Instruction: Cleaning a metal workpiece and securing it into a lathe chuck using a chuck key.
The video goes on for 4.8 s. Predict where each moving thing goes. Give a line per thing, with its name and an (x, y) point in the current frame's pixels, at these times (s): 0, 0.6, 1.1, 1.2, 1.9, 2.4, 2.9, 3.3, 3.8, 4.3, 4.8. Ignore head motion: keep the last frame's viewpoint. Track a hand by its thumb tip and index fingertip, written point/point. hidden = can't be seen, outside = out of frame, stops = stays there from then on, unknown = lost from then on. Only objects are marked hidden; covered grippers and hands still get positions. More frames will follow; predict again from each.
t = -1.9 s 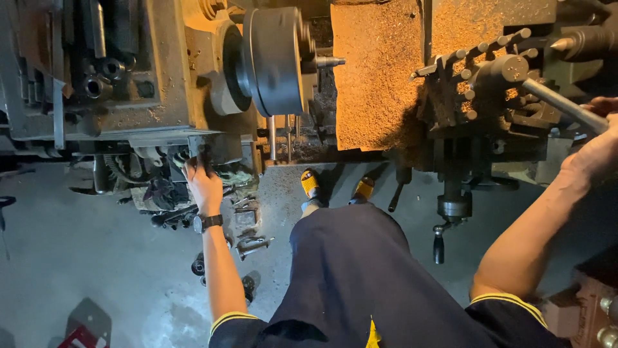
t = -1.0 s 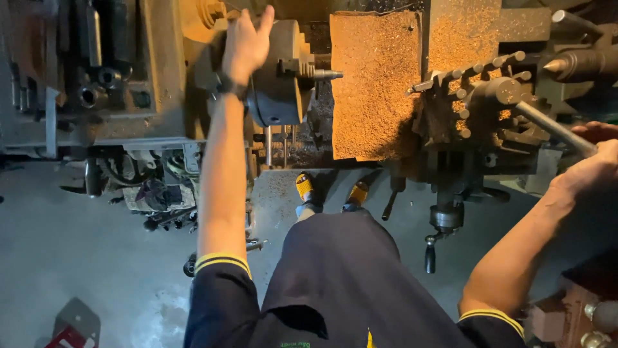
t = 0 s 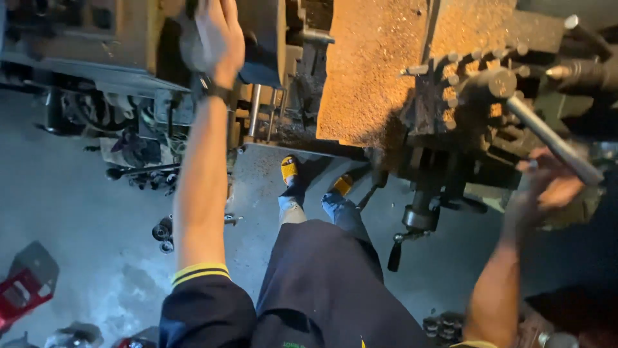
round steel lathe chuck: hidden (259, 34) (275, 32) (275, 32) (274, 43) (269, 43) (258, 31) stops
hollow brass cylinder: hidden (505, 153) (443, 266) (422, 265) outside outside (344, 149) (366, 196) (347, 186) stops
right hand: (548, 175)/(572, 170) (510, 187)/(513, 196) (441, 266)/(439, 265) (426, 259)/(420, 252) outside outside (324, 158)/(333, 150) (347, 205)/(358, 201) (333, 194)/(342, 189) stops

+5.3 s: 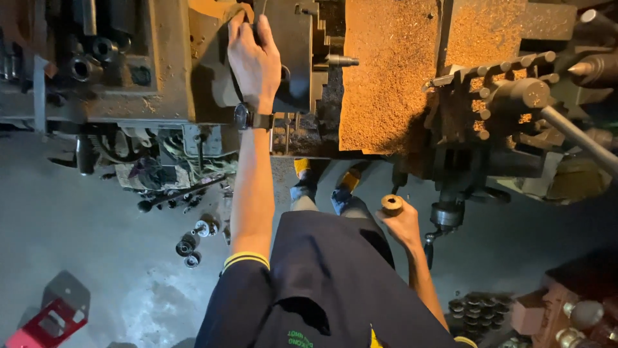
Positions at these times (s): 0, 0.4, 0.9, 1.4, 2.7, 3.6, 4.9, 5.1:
round steel lathe chuck: (288, 56) (289, 57) (302, 65) (314, 70) (285, 56) (285, 56) (294, 55) (296, 57)
hollow brass cylinder: (391, 206) (400, 214) (336, 33) outside (395, 202) (389, 197) (399, 194) (382, 132)
left hand: (260, 20)/(261, 40) (267, 92)/(262, 85) (252, 102)/(274, 83) (265, 88)/(277, 75) (210, 156)/(211, 160) (210, 160)/(201, 146) (266, 73)/(257, 71) (265, 105)/(258, 87)
right hand: (380, 214)/(384, 209) (387, 224)/(392, 218) (303, 42)/(313, 38) outside (384, 209)/(389, 204) (377, 207)/(384, 199) (382, 195)/(391, 190) (357, 132)/(370, 128)

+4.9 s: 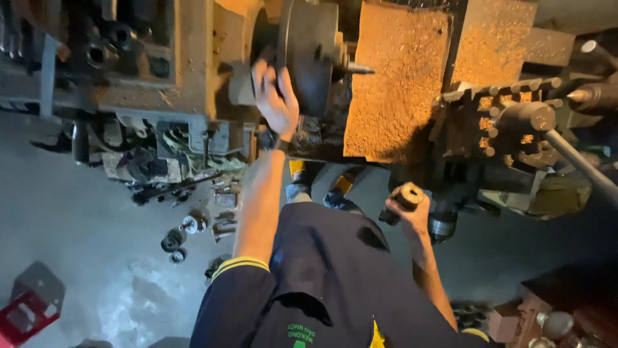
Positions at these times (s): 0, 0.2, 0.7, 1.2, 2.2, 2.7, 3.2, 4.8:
round steel lathe chuck: (308, 58) (311, 60) (325, 81) (327, 83) (302, 57) (302, 57) (302, 57) (315, 57)
hollow brass cylinder: (403, 201) (400, 141) outside outside (391, 202) (389, 204) (385, 205) (389, 234)
left hand: (284, 74)/(274, 71) (280, 106)/(274, 87) (280, 93)/(286, 78) (275, 89)/(296, 82) (209, 154)/(209, 159) (215, 155)/(202, 141) (217, 159)/(204, 145) (289, 3)/outside
right hand: (386, 201)/(396, 197) (375, 139)/(387, 137) outside (274, 2)/outside (376, 211)/(384, 206) (375, 212)/(383, 208) (371, 215)/(379, 211) (377, 239)/(383, 228)

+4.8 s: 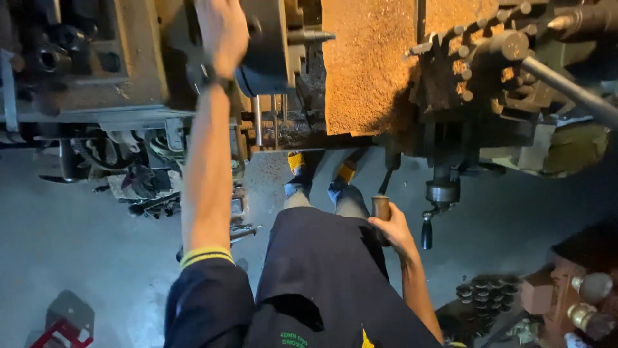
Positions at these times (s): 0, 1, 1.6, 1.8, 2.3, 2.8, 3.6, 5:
hollow brass cylinder: (381, 213) outside (357, 26) (343, 130) (351, 175) (352, 174) (353, 176) (341, 38)
left hand: outside (321, 54)/(322, 53) (324, 114)/(323, 110) (195, 154)/(179, 155) (196, 152)/(203, 163) (197, 158)/(182, 146) (198, 159)/(181, 148) (321, 73)/(314, 68)
right hand: (369, 219)/(376, 208) (353, 13)/outside (343, 46)/(345, 24) (331, 142)/(336, 125) (344, 189)/(350, 178) (344, 188)/(350, 178) (346, 190)/(353, 181) (342, 53)/(342, 15)

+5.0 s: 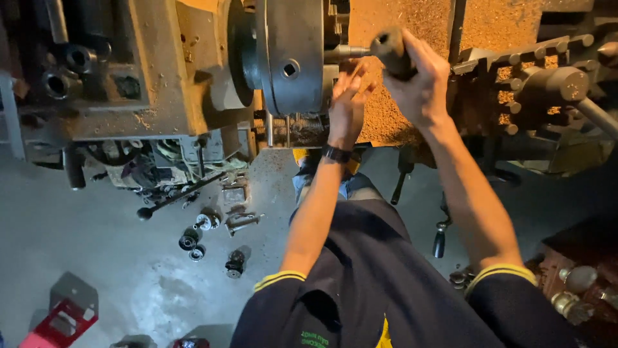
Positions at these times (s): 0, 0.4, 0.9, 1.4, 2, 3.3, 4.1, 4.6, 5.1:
hollow brass cylinder: (392, 53) (375, 166) (379, 181) (380, 183) (380, 184) (401, 199) (373, 23) outside (371, 161)
left hand: (356, 81)/(344, 70) (206, 165)/(194, 168) (208, 160)/(214, 170) (212, 167)/(195, 154) (212, 166)/(199, 161) (265, 82)/(255, 74) (355, 65)/(352, 56) (358, 65)/(356, 56) (207, 169)/(192, 170)
right hand: (388, 67)/(398, 29) (365, 178)/(370, 163) (369, 192)/(377, 183) (372, 196)/(380, 188) (372, 195)/(378, 185) (392, 213)/(395, 196) (388, 33)/(377, 11) (395, 23)/outside (361, 176)/(362, 154)

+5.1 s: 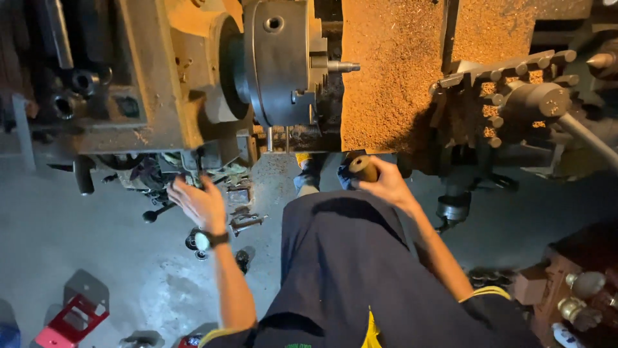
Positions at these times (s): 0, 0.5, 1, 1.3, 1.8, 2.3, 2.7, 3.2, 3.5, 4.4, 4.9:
hollow brass cylinder: (364, 169) (382, 191) (382, 193) (384, 194) (385, 193) (387, 191) (387, 189) (387, 189) (387, 189) (396, 197) (403, 204)
small black switch lever: (199, 164) (208, 163) (213, 169) (213, 169) (204, 169) stops
left hand: (208, 176)/(194, 177) (212, 172)/(218, 182) (215, 177)/(224, 186) (210, 176)/(214, 182) (212, 171)/(203, 164) (203, 175)/(198, 163) (206, 175)/(202, 165) (205, 176)/(201, 166) (204, 175)/(200, 164) (245, 4)/(247, 31) (262, 116)/(256, 108)
right hand: (355, 183)/(356, 162) (371, 204)/(378, 192) (373, 207)/(380, 195) (374, 208)/(381, 195) (374, 206)/(380, 193) (377, 205)/(383, 192) (378, 202)/(384, 190) (377, 201)/(385, 190) (378, 201)/(385, 190) (387, 208)/(392, 199) (387, 211)/(391, 204)

